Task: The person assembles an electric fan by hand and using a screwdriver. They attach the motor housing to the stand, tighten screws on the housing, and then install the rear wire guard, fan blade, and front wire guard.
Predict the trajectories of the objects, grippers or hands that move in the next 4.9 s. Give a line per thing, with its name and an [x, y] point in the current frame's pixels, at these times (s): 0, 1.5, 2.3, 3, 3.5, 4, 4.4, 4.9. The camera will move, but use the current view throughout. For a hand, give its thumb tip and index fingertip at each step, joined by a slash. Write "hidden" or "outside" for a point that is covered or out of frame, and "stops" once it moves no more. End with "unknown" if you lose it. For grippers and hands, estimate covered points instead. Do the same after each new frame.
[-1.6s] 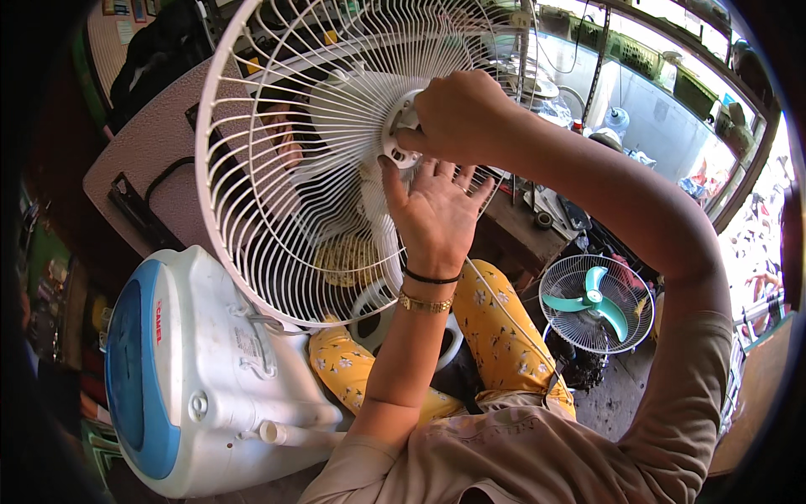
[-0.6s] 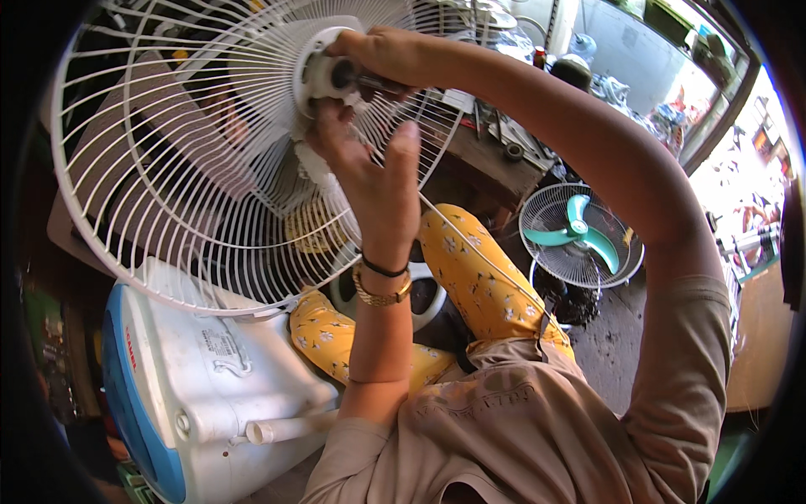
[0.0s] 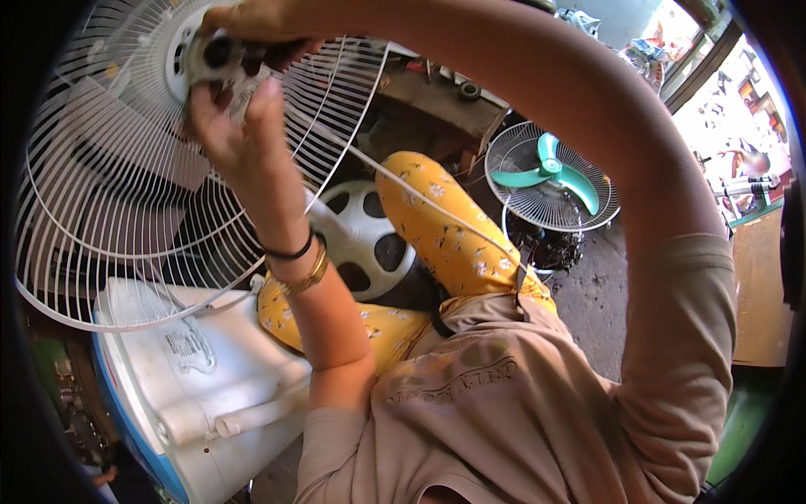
green three-blade fan propeller: [550, 166] [596, 105] [302, 78] [266, 75] [226, 69] [202, 110] [259, 111] [267, 89]
white round blade cap: hidden hidden [551, 147] [551, 147] [551, 147] [546, 131] [540, 130] [531, 127]
white guard lock nut: [217, 55] [197, 56] stops
left hand: [263, 82]/[219, 66] [263, 121]/[210, 92] [297, 167]/[275, 142] [285, 103]/[253, 85] [222, 93]/[190, 103] [233, 90]/[212, 84] [263, 118]/[222, 106] [253, 130]/[240, 104]
right hand: [208, 23]/[229, 63] [591, 124]/[599, 94] [290, 108]/[325, 25] [278, 81]/[286, 20] [264, 48]/[255, 9] [538, 132]/[544, 126] [543, 175]/[542, 168] [540, 130]/[532, 114]

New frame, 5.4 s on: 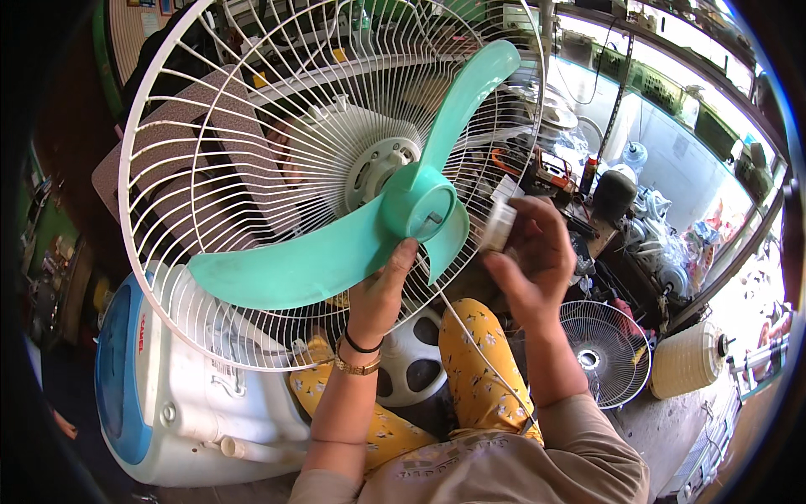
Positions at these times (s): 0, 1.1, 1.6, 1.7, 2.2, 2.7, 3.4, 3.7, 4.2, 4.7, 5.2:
white round blade cap: [499, 224] [439, 221] [439, 219] [438, 219] [442, 218] [439, 214] [433, 214] [439, 217] [433, 215] [437, 212] [441, 215]
left hand: [409, 241]/[409, 217] [397, 240]/[405, 216] [400, 243]/[407, 216] [398, 233]/[413, 213] [401, 234]/[413, 214] [398, 233]/[412, 213] [400, 232]/[412, 212] [400, 232]/[415, 211] [394, 222]/[408, 202] [404, 229]/[415, 207] [396, 223]/[408, 200]
right hand: [484, 255]/[516, 201] [431, 258]/[426, 242] [424, 318]/[417, 284] [440, 283]/[449, 247] [432, 240]/[488, 195] [419, 238]/[462, 196] [416, 233]/[431, 205] [417, 231]/[461, 189] [427, 232]/[445, 184] [437, 222]/[439, 195] [432, 224]/[453, 187]

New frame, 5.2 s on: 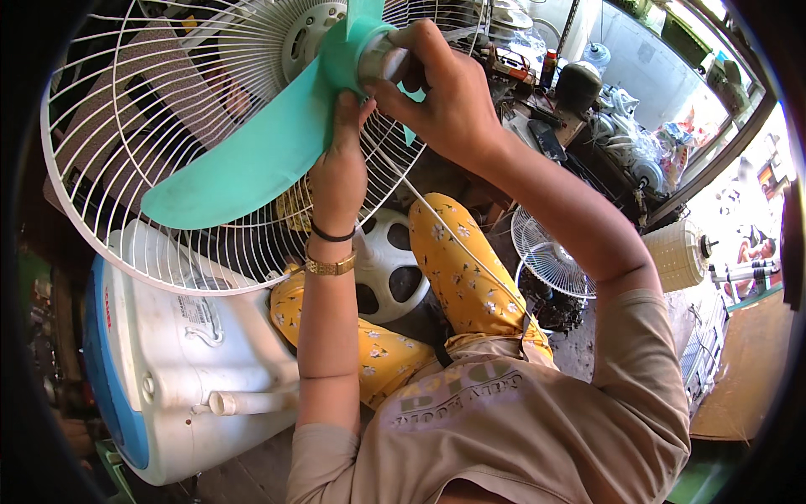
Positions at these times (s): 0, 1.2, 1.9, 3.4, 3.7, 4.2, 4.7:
white front wire guard with logo disc: [560, 252] [579, 236] [653, 188] [435, 21] outside [412, 5] [389, 21]
left hand: [337, 95]/[348, 76] [349, 213]/[309, 183] [572, 161]/[578, 177] [155, 278]/[187, 282] unknown
right hand: [376, 87]/[394, 41] [587, 267]/[584, 265] [659, 77]/[649, 52] [599, 86]/[585, 62] [587, 116]/[554, 95] [498, 179]/[428, 168] [483, 202]/[417, 186]

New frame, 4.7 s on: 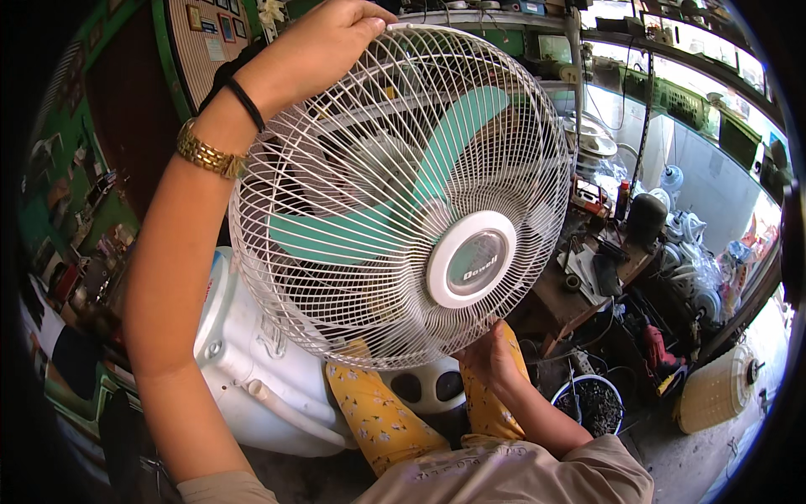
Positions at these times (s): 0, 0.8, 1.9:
white front wire guard with logo disc: [416, 208] [422, 192] [405, 193]
left hand: [379, 25]/[383, 27] [300, 291]/[224, 217] [276, 293]/[226, 232]
right hand: [505, 321]/[467, 301] [557, 121]/[549, 112] [545, 126]/[534, 115]

